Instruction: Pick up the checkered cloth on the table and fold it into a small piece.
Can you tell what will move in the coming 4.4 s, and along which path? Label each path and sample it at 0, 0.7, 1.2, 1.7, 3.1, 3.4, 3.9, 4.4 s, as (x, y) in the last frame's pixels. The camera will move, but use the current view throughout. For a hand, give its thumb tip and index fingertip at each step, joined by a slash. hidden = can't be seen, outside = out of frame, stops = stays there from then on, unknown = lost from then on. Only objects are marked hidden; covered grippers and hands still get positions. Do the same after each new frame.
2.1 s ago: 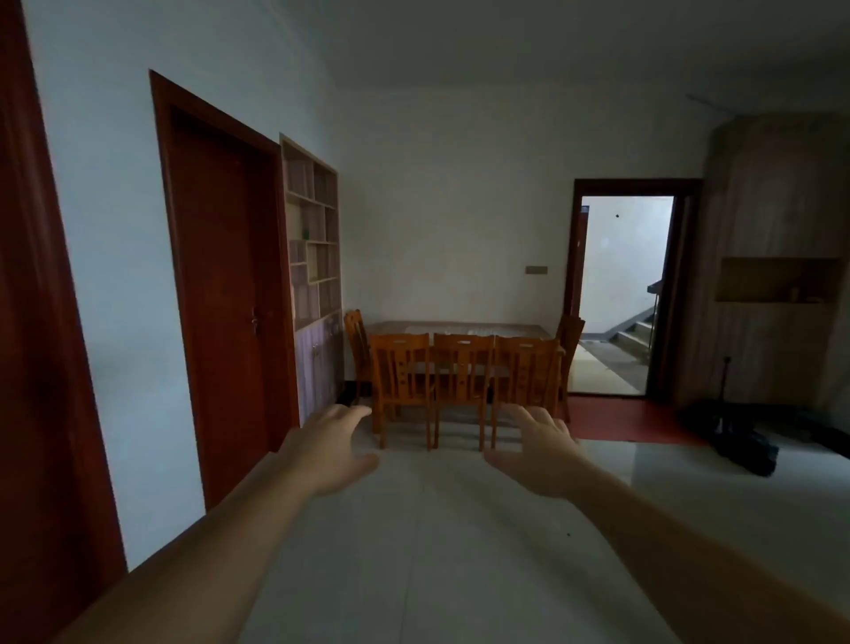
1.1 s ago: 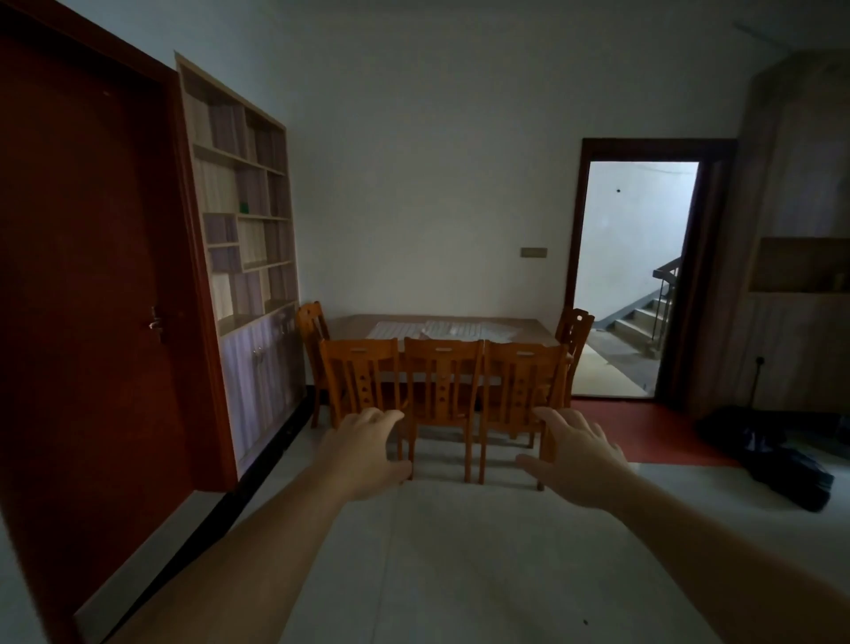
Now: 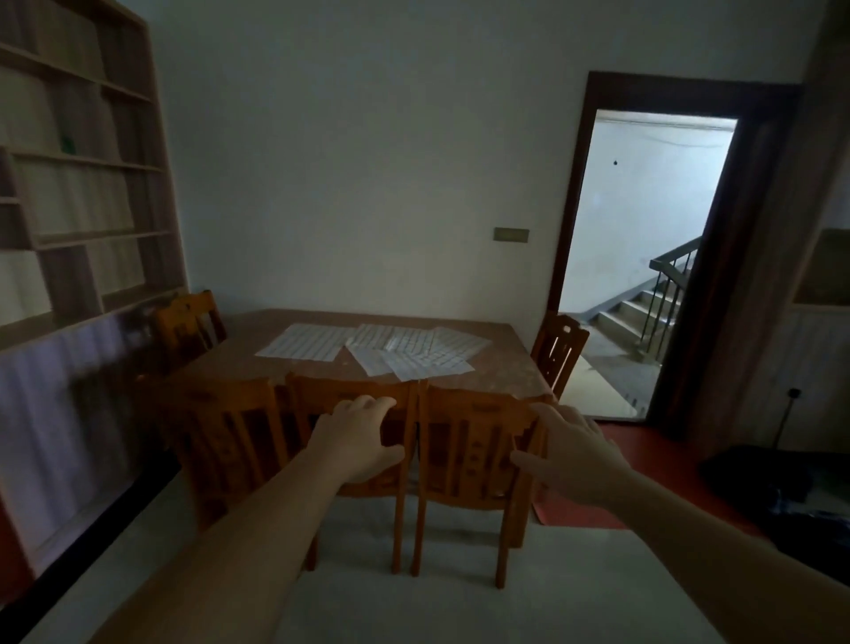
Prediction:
white cloth with black checks: (449, 348) (449, 348) (449, 348) (449, 348) (449, 362) (455, 363) (469, 349) (464, 337)
left hand: (408, 444)/(396, 392) (519, 333)/(507, 311) (528, 320)/(521, 305) (502, 320)/(486, 312) (461, 348)/(447, 349) (468, 347)/(459, 349) (467, 336)/(472, 332) (473, 306)/(471, 309)
right hand: (506, 453)/(524, 399) (560, 334)/(566, 318) (555, 318)/(558, 305) (523, 312)/(521, 305) (467, 344)/(460, 343) (473, 346)/(470, 347) (481, 336)/(487, 336) (471, 302)/(462, 293)

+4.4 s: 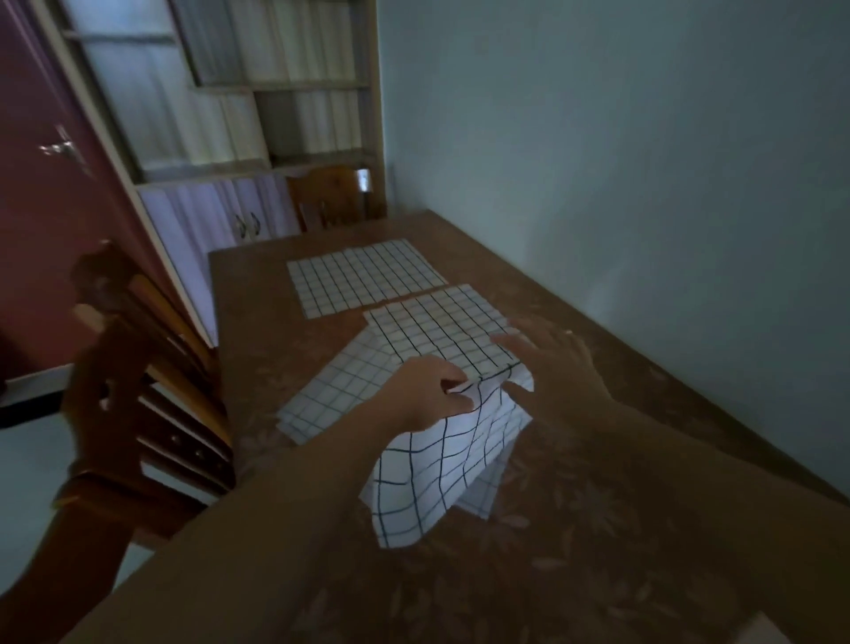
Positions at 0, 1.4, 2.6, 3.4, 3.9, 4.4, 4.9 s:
white cloth with black checks: (445, 451) (493, 591) (586, 577) (565, 588) (559, 609) (543, 521) (536, 508)
left hand: (475, 400)/(462, 402) (479, 426)/(436, 430) (468, 330)/(464, 312) (443, 450)/(446, 421) (419, 472)/(423, 437) (408, 436)/(411, 399) (396, 421)/(397, 374)
right hand: (502, 380)/(495, 338) (520, 382)/(534, 399) (823, 342)/outside (836, 234)/(745, 306) (684, 446)/(687, 469) (692, 410)/(698, 345) (690, 410)/(678, 390)

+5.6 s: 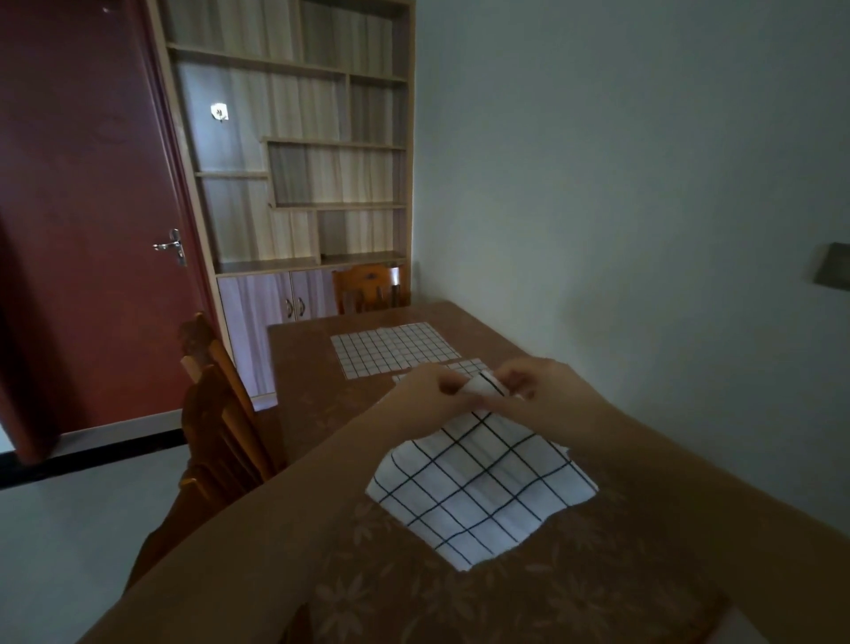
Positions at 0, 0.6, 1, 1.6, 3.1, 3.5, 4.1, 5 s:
white cloth with black checks: (481, 478) (481, 443) (489, 429) (500, 411) (534, 426) (531, 412) (474, 395) (480, 411)
left hand: (492, 395)/(483, 409) (439, 352)/(446, 363) (431, 343)/(446, 349) (444, 334)/(455, 337) (462, 429)/(436, 440) (493, 363)/(482, 394) (460, 343)/(477, 346) (438, 345)/(463, 340)
right hand: (482, 399)/(488, 394) (532, 372)/(524, 373) (543, 352)/(531, 349) (557, 336)/(544, 339) (558, 295)/(581, 333) (581, 280)/(581, 314) (548, 385)/(498, 400) (537, 363)/(529, 339)

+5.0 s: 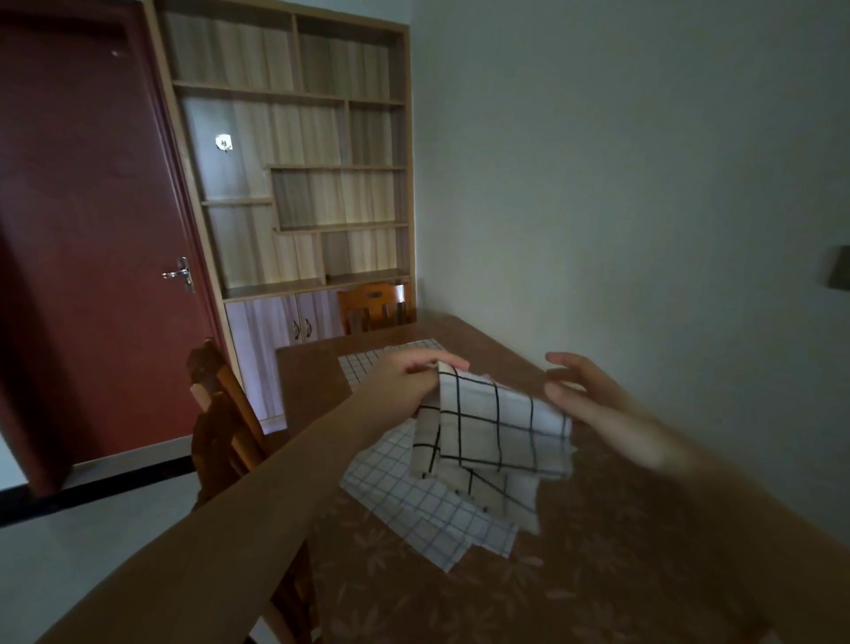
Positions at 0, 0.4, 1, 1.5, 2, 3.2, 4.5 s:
white cloth with black checks: (491, 438) (518, 480) (512, 455) (485, 447) (502, 449) (527, 448) (556, 412)
left hand: (446, 370)/(471, 365) (484, 394)/(502, 378) (467, 382)/(474, 389) (473, 354)/(467, 392) (470, 363)/(478, 387) (500, 337)/(495, 360) (520, 403)/(533, 416)
right hand: (548, 388)/(538, 361) (496, 409)/(486, 405) (532, 379)/(520, 364) (535, 389)/(549, 402) (541, 370)/(546, 375) (547, 401)/(599, 442) (597, 416)/(563, 400)

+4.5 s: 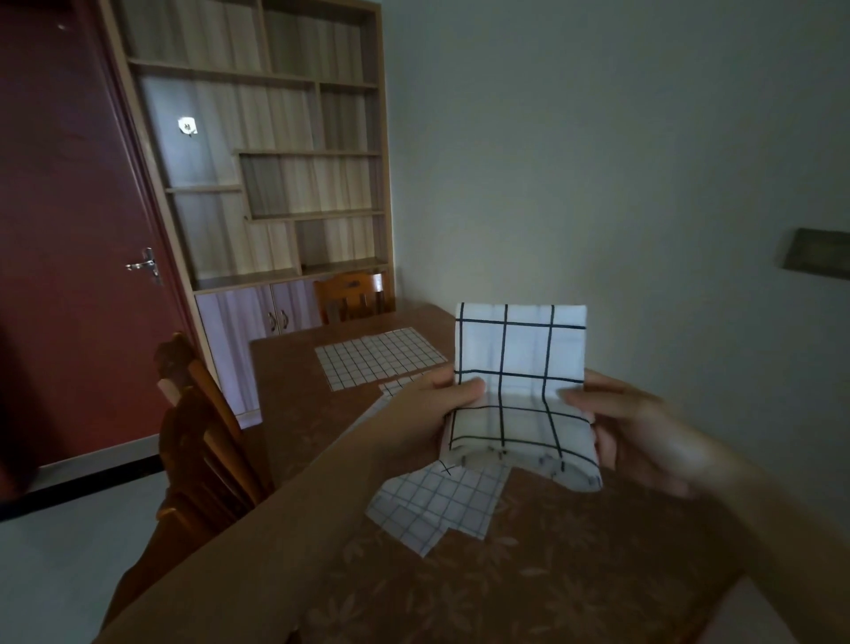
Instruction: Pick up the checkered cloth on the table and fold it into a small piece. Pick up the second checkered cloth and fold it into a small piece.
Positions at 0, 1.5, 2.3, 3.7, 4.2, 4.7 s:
white cloth with black checks: (519, 394) (579, 438) (597, 495) (632, 580) stops
left hand: (485, 387)/(497, 400) (544, 426)/(536, 450) (597, 540)/(589, 510) (531, 533)/(516, 511) (370, 487)/(371, 449) (385, 456)/(383, 431)
right hand: (557, 397)/(526, 383) (616, 431)/(620, 449) (639, 516)/(639, 521) (642, 564)/(646, 531) (461, 532)/(479, 502) (453, 492)/(471, 466)

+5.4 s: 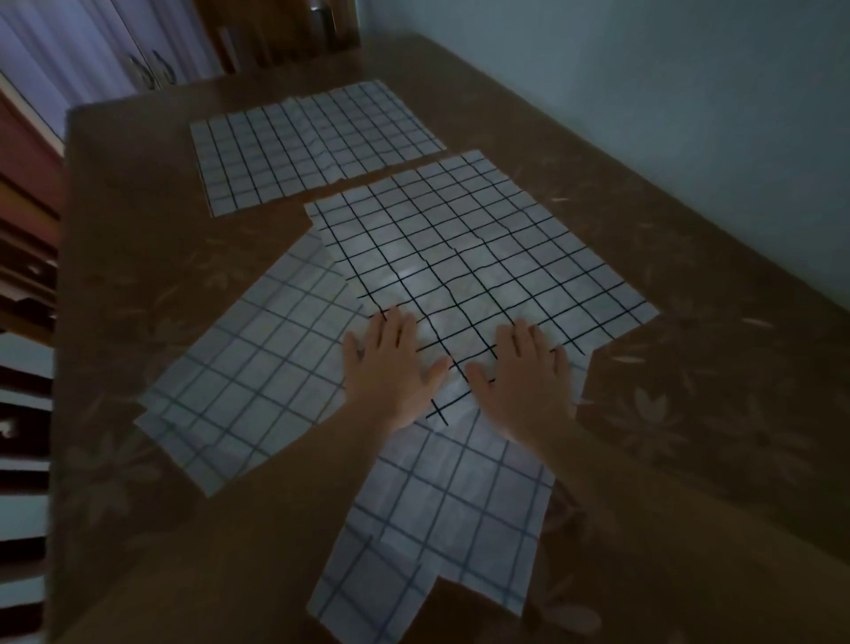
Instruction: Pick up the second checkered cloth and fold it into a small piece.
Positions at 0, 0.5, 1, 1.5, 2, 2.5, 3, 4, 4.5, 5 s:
white cloth with black checks: (475, 272) (483, 329) (477, 510) outside outside outside hidden hidden hidden hidden
left hand: (445, 352)/(409, 310) (430, 365)/(421, 362) (451, 542)/(424, 458) outside outside unknown
right hand: (474, 359)/(505, 322) (472, 409)/(475, 418) outside outside outside unknown

